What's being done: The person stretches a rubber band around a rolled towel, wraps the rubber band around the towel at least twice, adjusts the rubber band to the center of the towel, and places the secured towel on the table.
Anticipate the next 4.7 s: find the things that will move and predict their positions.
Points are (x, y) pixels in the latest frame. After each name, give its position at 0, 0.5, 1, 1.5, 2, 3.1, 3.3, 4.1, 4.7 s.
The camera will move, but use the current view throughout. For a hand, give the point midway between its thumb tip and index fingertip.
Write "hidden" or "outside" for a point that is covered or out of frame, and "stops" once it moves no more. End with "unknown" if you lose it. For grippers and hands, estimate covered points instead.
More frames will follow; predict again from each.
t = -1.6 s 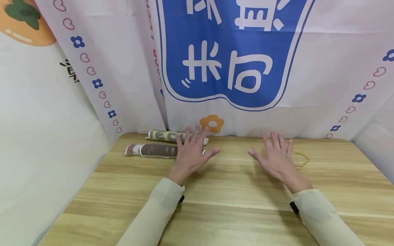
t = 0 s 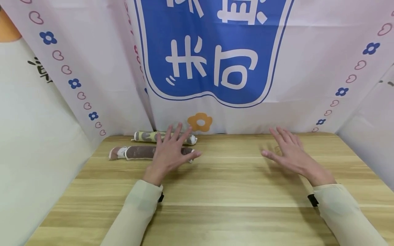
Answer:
left hand: (190, 140) (187, 143) (187, 144) (184, 147) (183, 149) (181, 152) (181, 153) (183, 154) (179, 154)
right hand: (261, 140) (268, 142) (273, 144) (275, 148) (280, 151) (281, 158) (283, 158) (285, 158) (286, 150)

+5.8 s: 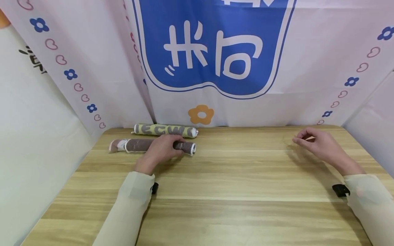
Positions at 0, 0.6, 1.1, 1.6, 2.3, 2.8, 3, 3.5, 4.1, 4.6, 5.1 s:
brown rolled towel: (149, 146) (148, 145) (150, 147) (160, 149) (168, 149) (174, 149) (177, 151) (180, 154) (182, 154) (181, 154) (179, 150)
yellow rubber band: (292, 141) (293, 142) (293, 141) (268, 138) (244, 136) (238, 139) (234, 142) (232, 144) (224, 143) (217, 143) (212, 143)
left hand: (179, 148) (178, 148) (181, 147) (190, 143) (196, 143) (201, 143) (205, 145) (209, 146) (214, 142) (211, 143) (203, 136)
right hand: (289, 141) (289, 137) (285, 135) (262, 129) (237, 129) (229, 133) (227, 135) (224, 137) (218, 143) (217, 145) (212, 152)

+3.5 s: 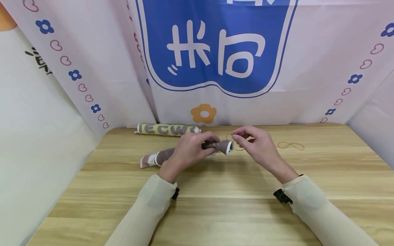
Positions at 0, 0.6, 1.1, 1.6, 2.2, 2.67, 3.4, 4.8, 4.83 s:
yellow rubber band: (235, 142) (227, 142) (220, 142) (215, 142) (214, 139) (216, 142) (220, 141) (213, 144) (213, 143)
left hand: (213, 145) (218, 141) (214, 142) (206, 135) (210, 133) (209, 138) (206, 132) (200, 125) (200, 125)
right hand: (228, 136) (221, 142) (220, 144) (216, 151) (217, 146) (215, 148) (224, 144) (203, 167) (203, 167)

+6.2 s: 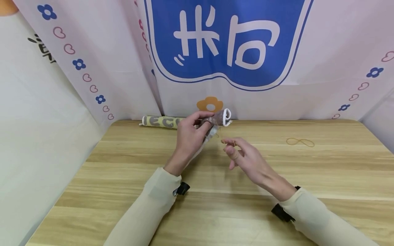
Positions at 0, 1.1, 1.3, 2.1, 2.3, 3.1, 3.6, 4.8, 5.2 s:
brown rolled towel: (194, 142) (196, 147) (195, 148) (195, 155) (197, 154) (196, 155) (196, 151) (197, 149) (199, 148)
yellow rubber band: (222, 139) (230, 141) (231, 141) (238, 140) (238, 142) (231, 150) (233, 144) (233, 140) (230, 135)
left hand: (207, 118) (217, 129) (216, 130) (225, 139) (227, 139) (222, 142) (219, 134) (216, 128) (213, 123)
right hand: (219, 143) (229, 135) (230, 132) (224, 139) (223, 142) (223, 147) (226, 141) stops

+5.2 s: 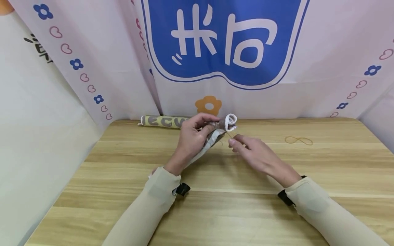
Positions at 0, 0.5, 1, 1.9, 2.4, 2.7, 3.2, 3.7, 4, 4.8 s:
yellow rubber band: (228, 135) (227, 134) (226, 136) (229, 135) (225, 131) (222, 131) (229, 134) (230, 132) (234, 138) (239, 136)
left hand: (211, 122) (206, 117) (205, 115) (205, 117) (208, 118) (209, 116) (211, 115) (213, 116) (216, 119) (220, 124)
right hand: (224, 142) (231, 149) (226, 157) (220, 140) (221, 138) (216, 139) (224, 131) (222, 131) (224, 130) (229, 129)

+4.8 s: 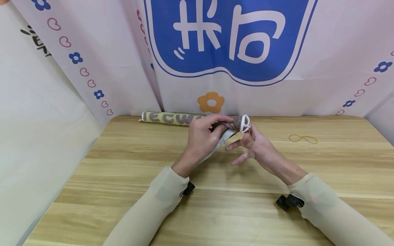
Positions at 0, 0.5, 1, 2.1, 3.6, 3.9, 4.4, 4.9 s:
brown rolled towel: (201, 146) (197, 148) (196, 153) (201, 151) (206, 151) (207, 152) (207, 150) (215, 152)
yellow rubber band: (243, 134) (239, 131) (243, 137) (241, 140) (232, 128) (232, 128) (233, 125) (238, 126)
left hand: (223, 122) (223, 124) (231, 137) (230, 133) (221, 122) (221, 121) (219, 119) (230, 123)
right hand: (233, 126) (233, 127) (228, 135) (228, 138) (228, 139) (230, 135) (232, 133) (236, 127)

